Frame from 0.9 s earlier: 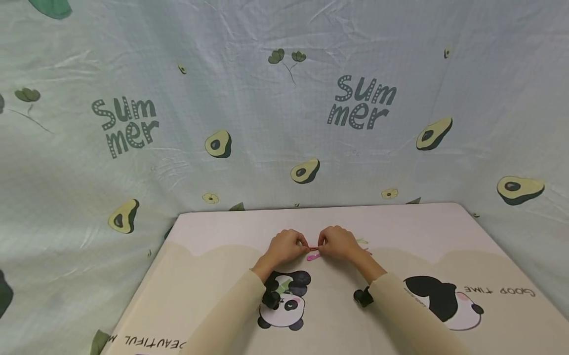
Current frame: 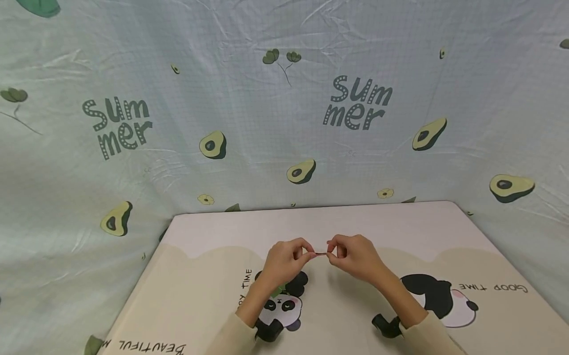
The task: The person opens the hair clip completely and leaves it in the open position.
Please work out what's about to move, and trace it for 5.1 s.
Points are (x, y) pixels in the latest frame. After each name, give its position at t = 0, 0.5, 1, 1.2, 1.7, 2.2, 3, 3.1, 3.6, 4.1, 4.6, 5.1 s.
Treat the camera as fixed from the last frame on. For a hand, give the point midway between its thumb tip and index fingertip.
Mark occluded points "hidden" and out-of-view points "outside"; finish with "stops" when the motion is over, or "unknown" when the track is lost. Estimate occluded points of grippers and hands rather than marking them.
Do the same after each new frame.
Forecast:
dark red snap hair clip: (321, 253) (324, 263) (322, 265) (322, 263) (324, 259) stops
left hand: (309, 254) (313, 263) (312, 266) (312, 265) (314, 261) stops

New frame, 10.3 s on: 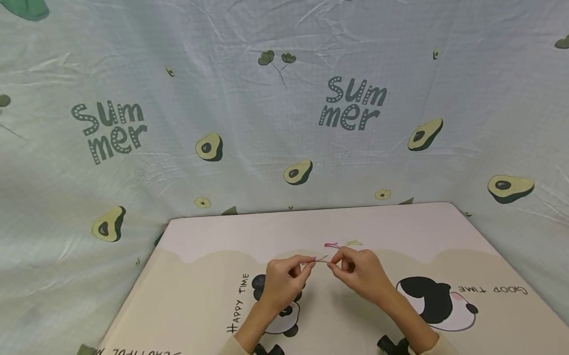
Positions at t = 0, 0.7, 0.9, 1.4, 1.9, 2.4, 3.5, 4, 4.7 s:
dark red snap hair clip: (322, 260) (325, 259) (329, 254) (335, 245) (333, 253) stops
left hand: (311, 262) (315, 260) (318, 256) (325, 245) (323, 252) (322, 256) (320, 251) (302, 247) (299, 263)
right hand: (329, 266) (333, 264) (336, 260) (341, 250) (339, 256) (339, 260) (341, 255) (328, 249) (312, 258)

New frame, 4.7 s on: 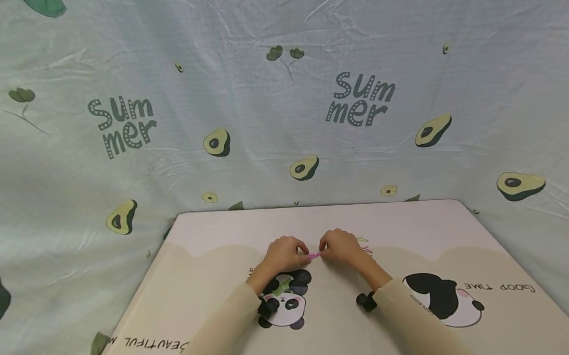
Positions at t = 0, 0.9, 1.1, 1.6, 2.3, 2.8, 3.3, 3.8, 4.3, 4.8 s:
light pink snap hair clip: (314, 255) (315, 249) (317, 247) (324, 251) (328, 255) (327, 259) stops
left hand: (305, 257) (305, 249) (306, 249) (313, 253) (318, 257) stops
right hand: (318, 253) (318, 249) (321, 249) (328, 251) (332, 258) (331, 263) stops

